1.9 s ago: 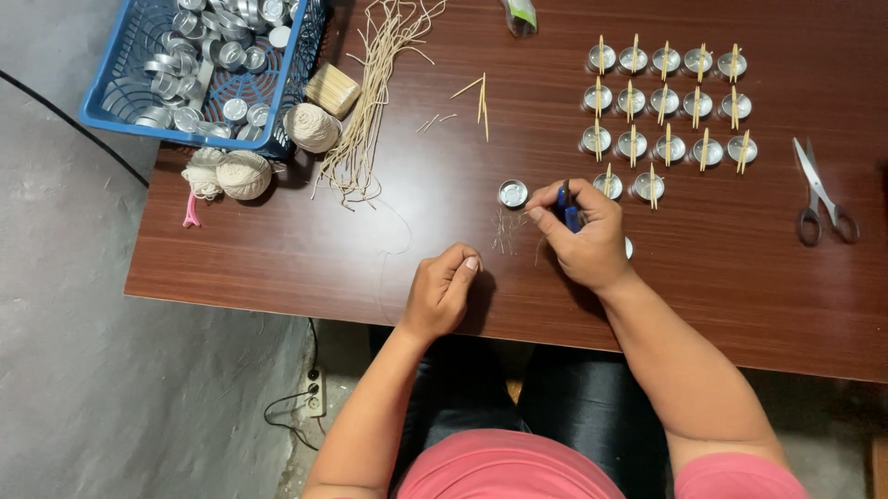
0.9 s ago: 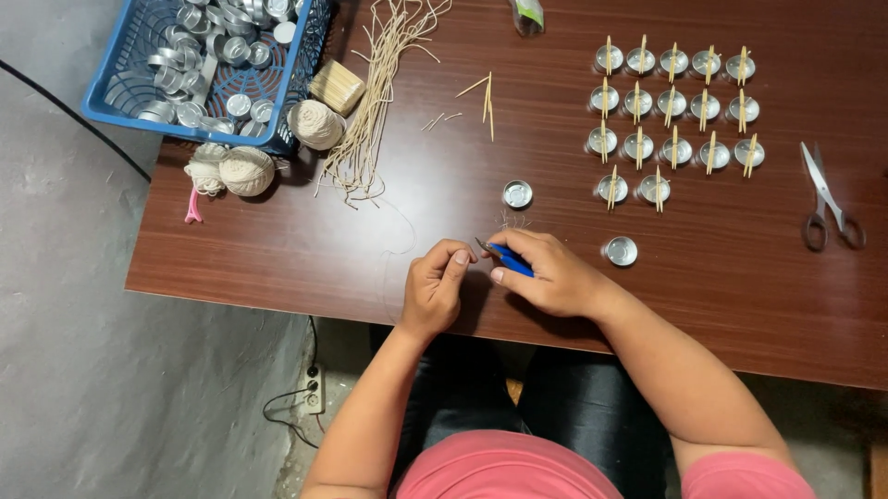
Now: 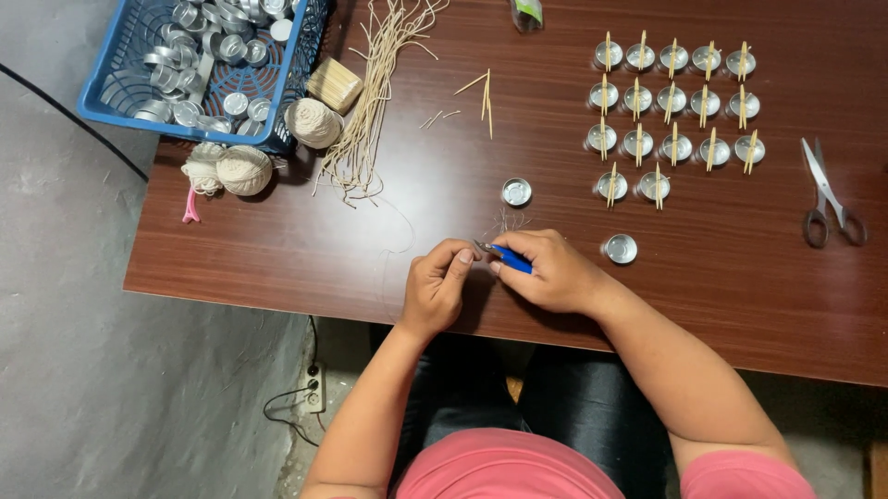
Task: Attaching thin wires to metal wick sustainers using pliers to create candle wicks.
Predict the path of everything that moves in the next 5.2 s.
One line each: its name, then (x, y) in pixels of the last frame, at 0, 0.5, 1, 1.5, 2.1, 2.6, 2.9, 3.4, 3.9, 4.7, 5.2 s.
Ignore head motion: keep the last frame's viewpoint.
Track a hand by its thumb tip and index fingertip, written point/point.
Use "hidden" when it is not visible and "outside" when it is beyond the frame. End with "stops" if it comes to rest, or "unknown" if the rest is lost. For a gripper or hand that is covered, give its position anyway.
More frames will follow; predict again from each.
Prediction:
blue-handled pliers: (508, 256) (511, 262) (511, 263) (544, 230) (562, 207) (564, 207) (521, 253) (552, 226) (563, 210) (503, 258) (503, 259)
left hand: (466, 245)/(482, 256) (474, 255)/(471, 245) (462, 247)/(468, 247) (492, 265)/(496, 262) (487, 260)/(489, 262) (471, 246)/(490, 252) (478, 256)/(490, 274) (478, 252)/(495, 267) (452, 246)/(469, 263) (455, 251)/(471, 268) (458, 250)/(472, 269)
right hand: (493, 267)/(490, 262) (506, 271)/(504, 264) (506, 271)/(501, 263) (507, 237)/(511, 224) (532, 215)/(537, 199) (542, 205)/(543, 194) (487, 258)/(494, 251) (512, 221)/(524, 221) (529, 205)/(536, 198) (487, 274)/(478, 257) (487, 275)/(478, 257)

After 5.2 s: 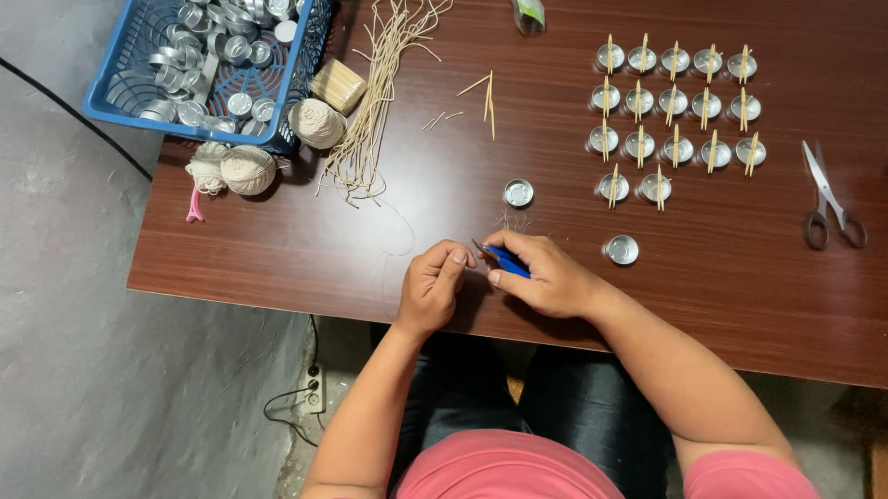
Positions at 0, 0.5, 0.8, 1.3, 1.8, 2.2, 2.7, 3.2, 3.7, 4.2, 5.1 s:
left hand: (460, 250)/(473, 269) (462, 251)/(476, 268) (458, 250)/(474, 268) (465, 252)/(479, 269) (466, 253)/(480, 270) (466, 254)/(483, 268) (475, 250)/(491, 263) (465, 247)/(482, 259) (464, 251)/(481, 260) (467, 247)/(482, 260) (463, 249)/(470, 247)
right hand: (489, 275)/(480, 257) (492, 266)/(490, 261) (495, 269)/(492, 257) (494, 273)/(490, 257) (495, 270)/(489, 261) (497, 274)/(486, 254) (495, 273)/(485, 252) (495, 269)/(488, 253) (495, 268)/(489, 256) (500, 265)/(490, 255) (507, 277)/(501, 263)

